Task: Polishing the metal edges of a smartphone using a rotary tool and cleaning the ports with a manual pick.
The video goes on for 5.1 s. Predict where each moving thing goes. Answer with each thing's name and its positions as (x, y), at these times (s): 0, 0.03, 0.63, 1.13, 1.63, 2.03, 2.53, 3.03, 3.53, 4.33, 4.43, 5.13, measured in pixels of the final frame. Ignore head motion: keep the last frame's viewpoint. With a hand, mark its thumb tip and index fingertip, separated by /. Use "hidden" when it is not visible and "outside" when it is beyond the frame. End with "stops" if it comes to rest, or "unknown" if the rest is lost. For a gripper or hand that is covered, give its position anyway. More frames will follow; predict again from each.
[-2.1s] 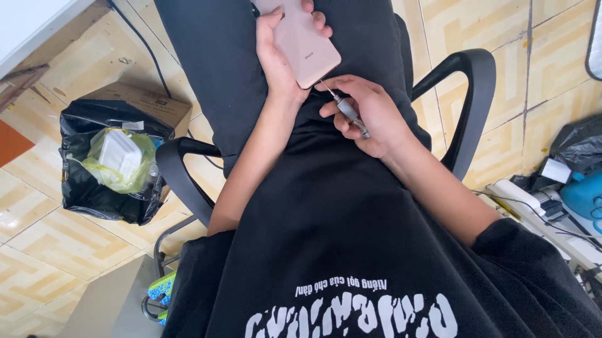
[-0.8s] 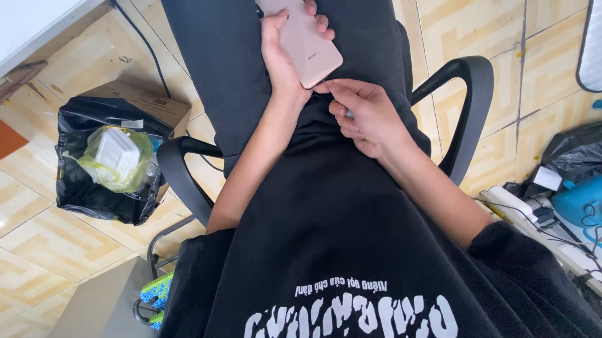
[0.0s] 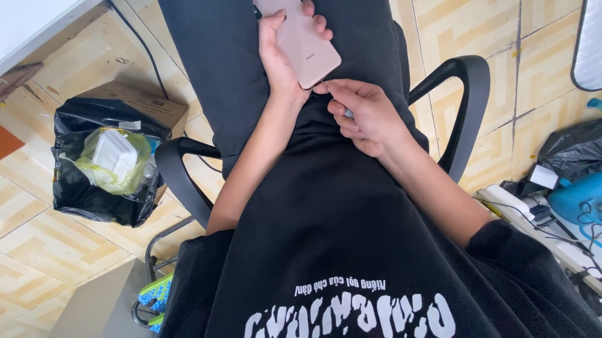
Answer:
metal pick with gray handle: (346, 111) (346, 111) (346, 110) (338, 105) (347, 110) (336, 102) (346, 112) (338, 109) (346, 112) (344, 113) (337, 105) (344, 112)

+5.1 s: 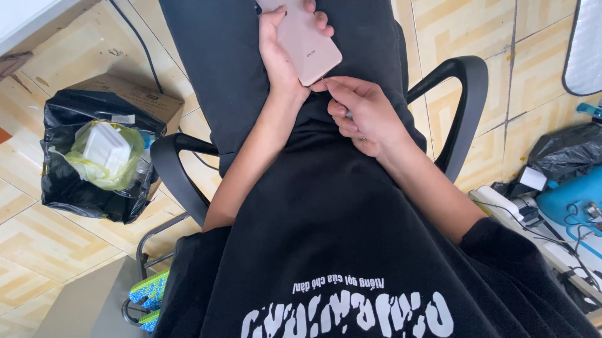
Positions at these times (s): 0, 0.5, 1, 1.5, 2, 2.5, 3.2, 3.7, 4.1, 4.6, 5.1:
metal pick with gray handle: (346, 111) (345, 109) (344, 96) (347, 110) (345, 109) (345, 100) (337, 107) (344, 109) (344, 99) (346, 110) (344, 109)
left hand: (282, 10)/(301, 3) (282, 11)/(300, 2) (281, 10)/(297, 2) (281, 9)/outside (281, 10)/(295, 0) stops

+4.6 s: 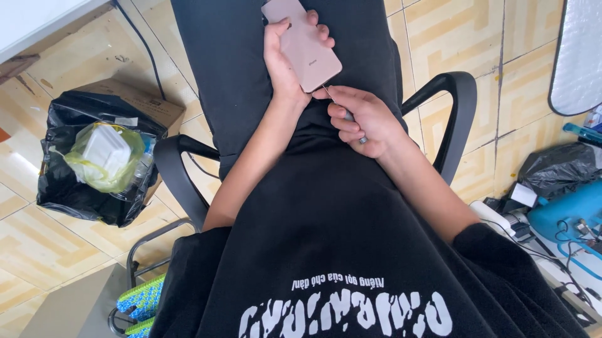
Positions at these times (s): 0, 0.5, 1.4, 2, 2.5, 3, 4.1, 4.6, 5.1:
right hand: (330, 88)/(316, 94) (335, 82)/(316, 94) (332, 87)/(318, 94) (334, 85)/(316, 95) (331, 88)/(323, 90) (328, 90)/(318, 94) (334, 87)/(318, 99) (336, 85)/(319, 101) (339, 93)/(327, 105)

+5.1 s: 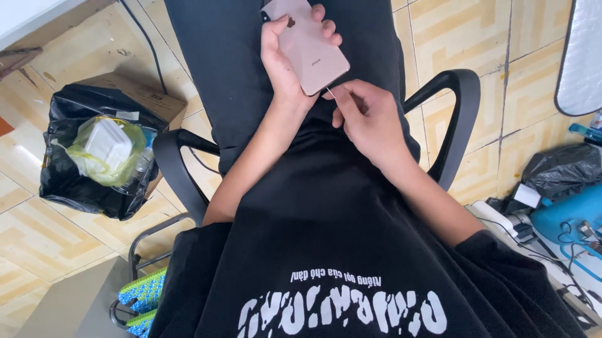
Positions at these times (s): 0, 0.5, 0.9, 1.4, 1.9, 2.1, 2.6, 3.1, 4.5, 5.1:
rose gold iPhone: (305, 41) (274, 171) (226, 267) (217, 201) (204, 209) (200, 214) (193, 205) (189, 215) (183, 192) (177, 186)
metal pick with gray handle: (346, 113) (397, 237) (399, 268) (387, 268) (381, 248) (387, 252) (383, 252) (378, 242) stops
left hand: (285, 21)/(305, 13) (222, 165)/(275, 127) (169, 276)/(219, 222) (143, 235)/(19, 112) (137, 267)/outside (128, 271)/outside (119, 268)/outside (110, 276)/outside unknown
right hand: (337, 89)/(326, 102) (366, 217)/(336, 214) (359, 254)/(340, 239) (356, 246)/(326, 256) (351, 222)/(321, 239) (347, 239)/(321, 223) (345, 237)/(324, 220) (344, 227)/(321, 240) (354, 214)/(315, 222) (344, 215)/(308, 235)

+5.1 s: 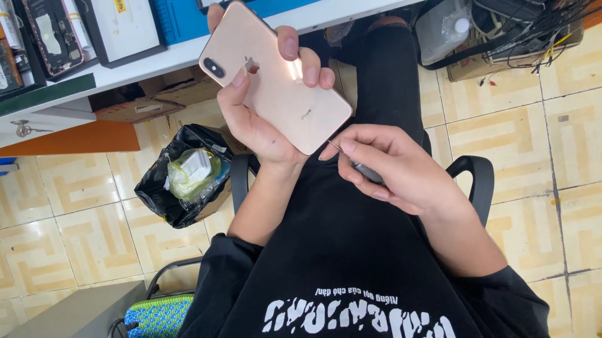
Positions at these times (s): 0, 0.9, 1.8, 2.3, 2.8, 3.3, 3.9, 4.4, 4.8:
rose gold iPhone: (276, 79) (277, 78) (263, 88) (266, 85) (257, 85) (263, 81) stops
metal pick with gray handle: (364, 170) (366, 164) (365, 158) (371, 156) (351, 164) (353, 163) (358, 163) (355, 167) (352, 173)
left hand: (246, 73)/(219, 14) (247, 71)/(226, 15) (240, 74)/(217, 22) (240, 69)/(214, 14) (239, 82)/(242, 36) (240, 76)/(217, 23) (239, 79)/(214, 21) (238, 78)/(206, 20) (237, 75)/(214, 17)
right hand: (344, 140)/(322, 157) (336, 152)/(322, 147) (346, 134)/(332, 151) (351, 125)/(336, 143) (340, 133)/(328, 152) (338, 139)/(332, 160) (336, 146)/(328, 158) (332, 151)/(329, 154) (327, 152)/(325, 176)

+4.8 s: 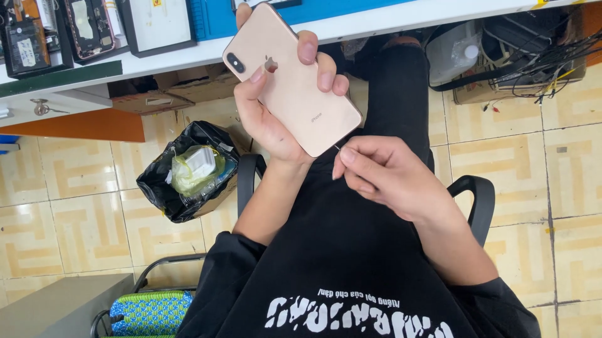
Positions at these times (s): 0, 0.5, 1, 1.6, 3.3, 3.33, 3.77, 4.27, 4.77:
rose gold iPhone: (292, 80) (293, 81) (295, 84) (293, 83) (288, 83) (288, 83) (288, 83) (283, 88) (279, 101)
metal pick with gray handle: (365, 176) (367, 178) (368, 174) (372, 168) (368, 168) (368, 168) (366, 167) (379, 151) (378, 143)
left hand: (267, 71)/(251, 14) (267, 72)/(251, 16) (270, 74)/(254, 18) (271, 76)/(253, 22) (265, 77)/(244, 21) (265, 76)/(244, 22) (265, 77)/(244, 23) (257, 89)/(225, 34) (259, 118)/(219, 75)
right hand: (342, 154)/(337, 177) (346, 150)/(337, 173) (351, 149)/(336, 169) (346, 154)/(339, 165) (339, 157)/(329, 159) (339, 157)/(329, 159) (336, 164)/(329, 161) (350, 134)/(347, 126) (345, 130)/(355, 115)

